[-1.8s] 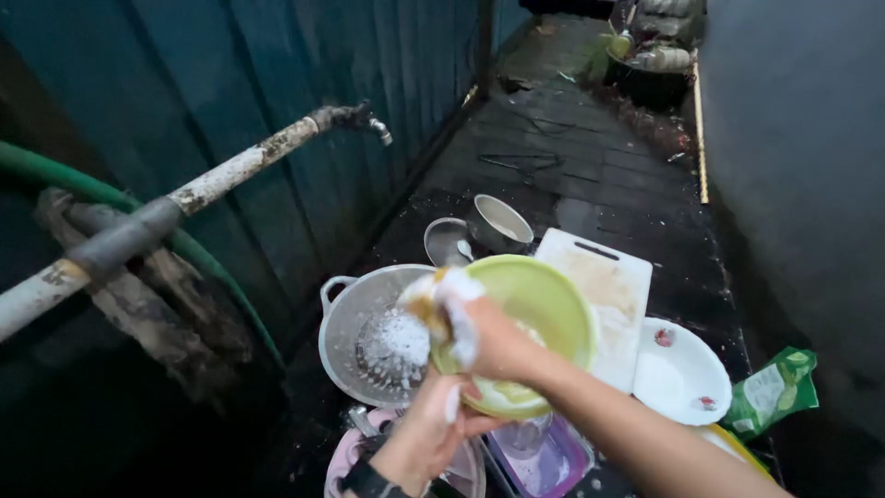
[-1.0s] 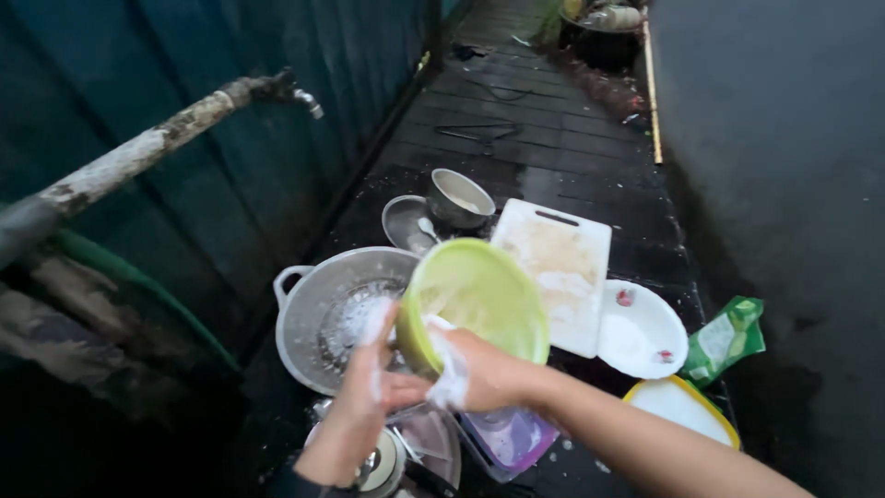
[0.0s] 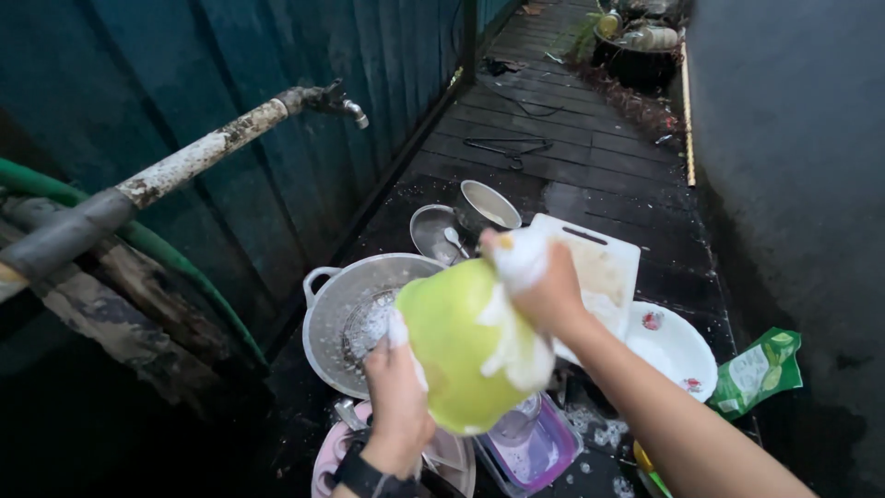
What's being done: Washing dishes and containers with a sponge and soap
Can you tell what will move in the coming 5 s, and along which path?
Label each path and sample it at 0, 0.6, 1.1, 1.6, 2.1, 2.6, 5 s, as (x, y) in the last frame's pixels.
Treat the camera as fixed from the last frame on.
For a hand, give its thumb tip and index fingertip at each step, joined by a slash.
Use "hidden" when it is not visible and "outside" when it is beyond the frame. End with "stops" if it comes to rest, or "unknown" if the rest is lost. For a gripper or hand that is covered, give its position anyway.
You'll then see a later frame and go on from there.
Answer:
lime green plastic bowl: (467, 346) (469, 342) (563, 322) (750, 337) (685, 345) (685, 360) (685, 360)
yellow soapy sponge: (512, 253) (458, 248) (657, 261) (761, 429) (706, 474) (697, 473) (732, 448)
left hand: (392, 316)/(430, 307) (417, 311)/(435, 316) (491, 289)/(518, 285) (769, 335)/(747, 333) (688, 394)/(694, 387) (610, 347)/(634, 317) (510, 288)/(520, 304)
right hand: (485, 252)/(496, 253) (445, 277)/(475, 268) (659, 268)/(628, 262) (751, 412)/(737, 429) (693, 497)/(712, 458) (683, 488)/(706, 466) (854, 414)/(830, 381)

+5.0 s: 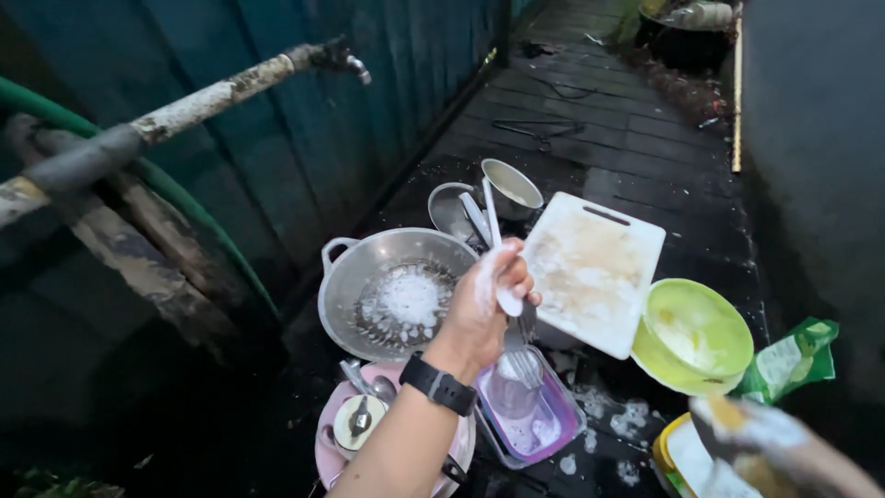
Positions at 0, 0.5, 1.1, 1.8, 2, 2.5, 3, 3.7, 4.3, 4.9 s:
yellow soapy sponge: (726, 422) (536, 293) (540, 294) (557, 329) (539, 317) (539, 351) (583, 271) (530, 322) (581, 363) (625, 368)
bunch of forks and a white spoon: (501, 270) (492, 283) (472, 274) (450, 296) (443, 305) (463, 311) (549, 305) (521, 308) (531, 302) (602, 303)
left hand: (507, 243)/(516, 259) (526, 300)/(556, 278) (491, 261)/(510, 251) (474, 296)/(466, 274) (456, 296)/(450, 287) (454, 292)/(483, 318) (557, 350)/(554, 344) (509, 305)/(540, 300) (539, 294)/(542, 284) (610, 339)/(603, 331)
right hand: (853, 390)/(833, 360) (531, 311)/(542, 273) (530, 293)/(522, 286) (562, 313)/(547, 324) (532, 336)/(538, 324) (518, 366)/(525, 345) (551, 277)/(556, 283) (525, 356)/(526, 321) (555, 384)/(544, 365) (599, 380)/(591, 366)

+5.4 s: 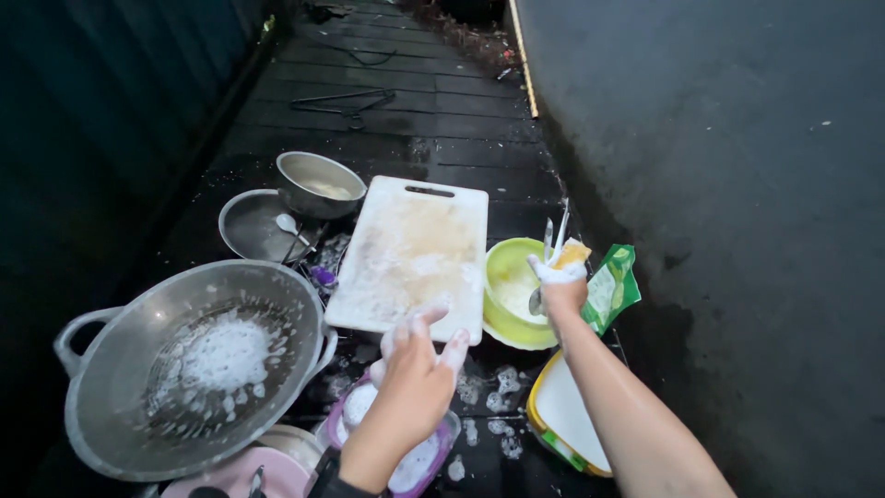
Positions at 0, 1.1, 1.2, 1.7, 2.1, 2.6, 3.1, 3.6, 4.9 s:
yellow soapy sponge: (568, 257) (414, 247) (374, 272) (387, 300) (606, 396) (531, 315) (395, 347) (403, 310) (564, 278)
bunch of forks and a white spoon: (550, 259) (518, 287) stops
white round blender blade base: outside outside outside (234, 475) (301, 359) (383, 359) (387, 406) (346, 338) (527, 304)
left hand: (464, 339)/(440, 312) outside/(174, 492) outside outside/(240, 448) (292, 380)/(306, 348) (362, 350)/(368, 327) (448, 447)/(361, 323) (376, 345)/(336, 298) (293, 351)/(281, 326)
right hand: (530, 259)/(551, 259) (401, 268)/(418, 236) (359, 295)/(372, 258) (379, 325)/(395, 297) (581, 376)/(614, 369) (537, 333)/(524, 301) (410, 385)/(393, 351) (386, 355)/(404, 302) (551, 298)/(564, 289)

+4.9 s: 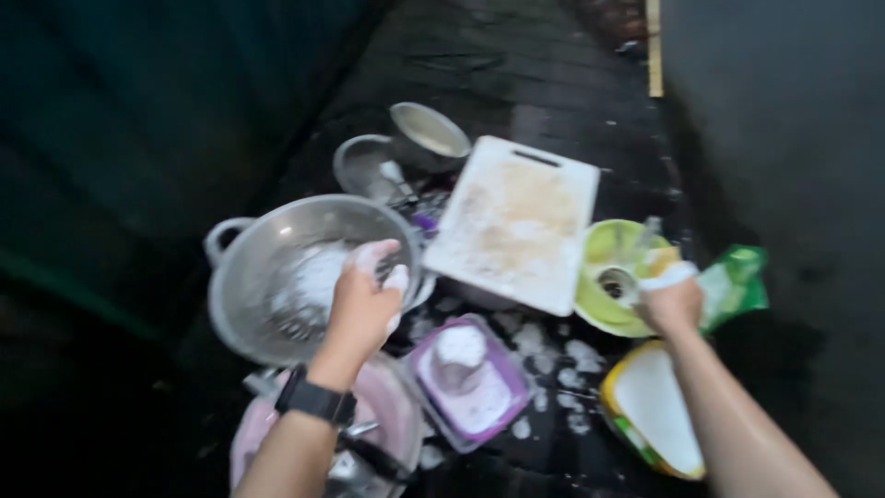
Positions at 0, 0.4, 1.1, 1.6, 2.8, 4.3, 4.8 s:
yellow soapy sponge: (662, 266) (637, 233) (571, 266) (658, 329) (628, 49) (423, 136) (396, 277)
metal ladle with black handle: (346, 440) (346, 440) (331, 445) (259, 383) (231, 69) (453, 163) (344, 245)
left hand: (400, 271)/(392, 247) (336, 406)/(338, 391) (346, 405)/(347, 417) (303, 344)/(300, 338) (320, 145)/(346, 146) (455, 252)/(465, 252) (380, 219)/(394, 201)
right hand: (643, 284)/(659, 278) (609, 250)/(628, 225) (542, 290)/(555, 259) (636, 331)/(647, 329) (583, 90)/outside (499, 85)/(430, 65) (378, 262)/(378, 247)

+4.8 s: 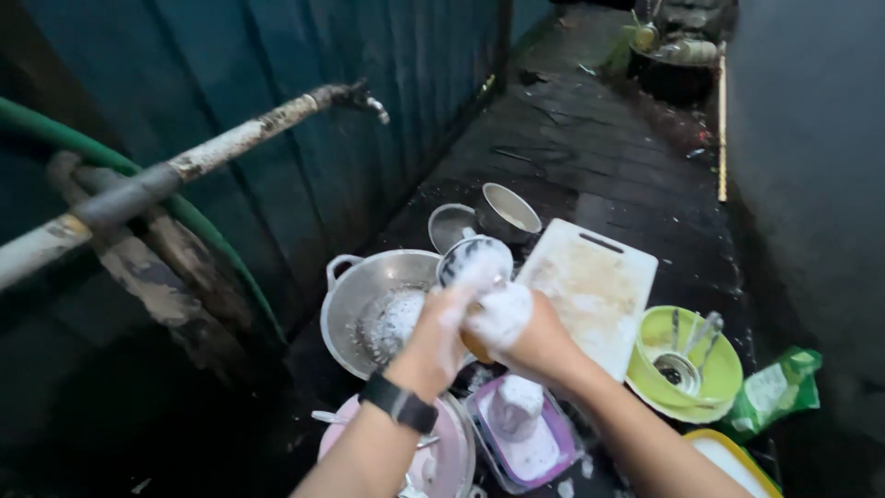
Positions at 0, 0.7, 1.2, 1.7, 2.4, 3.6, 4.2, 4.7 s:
yellow soapy sponge: (484, 329) (738, 329) (718, 359) (699, 366) (607, 263) (556, 265) (552, 270) (524, 254)
metal ladle with black handle: (477, 297) (689, 306) (692, 351) (681, 396) hidden hidden hidden (686, 394)
bunch of metal spoons and forks: (412, 457) (412, 457) (412, 457) (412, 457) (391, 455) (405, 415) (399, 368) (501, 301)
left hand: (479, 286)/(486, 275) (451, 296)/(488, 313) (411, 336)/(432, 343) (387, 387)/(388, 394) (424, 467)/(386, 440) (403, 436)/(401, 428) (405, 372)/(415, 372) (506, 328)/(508, 330)
right hand: (474, 316)/(473, 306) (717, 374)/(713, 358) (711, 390)/(711, 384) (674, 387)/(700, 378) (578, 274)/(603, 271) (533, 277)/(546, 275) (530, 281)/(537, 282) (514, 293)/(507, 263)

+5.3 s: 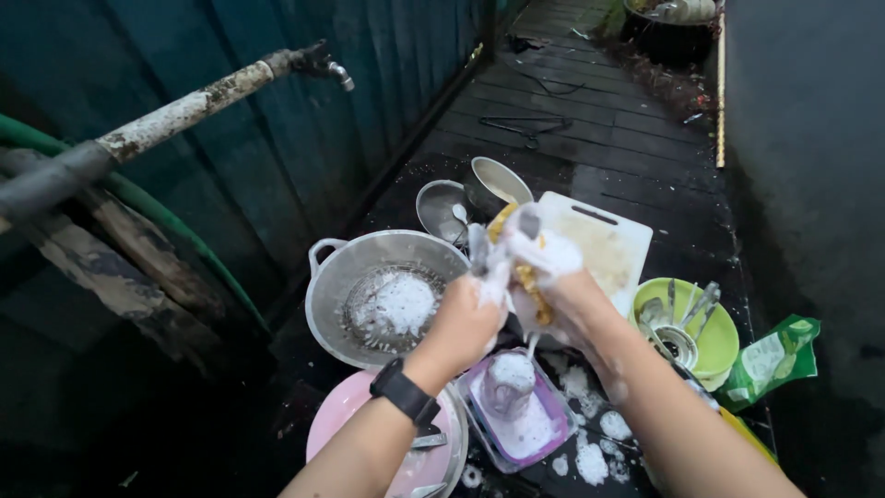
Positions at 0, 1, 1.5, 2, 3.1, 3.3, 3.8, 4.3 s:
yellow soapy sponge: (519, 252) (523, 289) (552, 211) (536, 266) (533, 339) (558, 332) (757, 282) (870, 293)
bunch of metal spoons and forks: (495, 266) (516, 323) (460, 253) (474, 255) (472, 264) (456, 266) (673, 215) (643, 311)
left hand: (499, 297)/(502, 305) (537, 349)/(547, 337) (477, 239)/(487, 247) (456, 224)/(476, 226) (444, 224)/(458, 242) (423, 221)/(441, 248) (703, 217)/(705, 238) (664, 322)/(646, 323)
right hand: (522, 229)/(515, 234) (510, 316)/(520, 291) (562, 237)/(548, 221) (528, 240)/(507, 259) (498, 319)/(496, 323) (549, 289)/(535, 314) (783, 256)/(751, 266) outside/(880, 263)

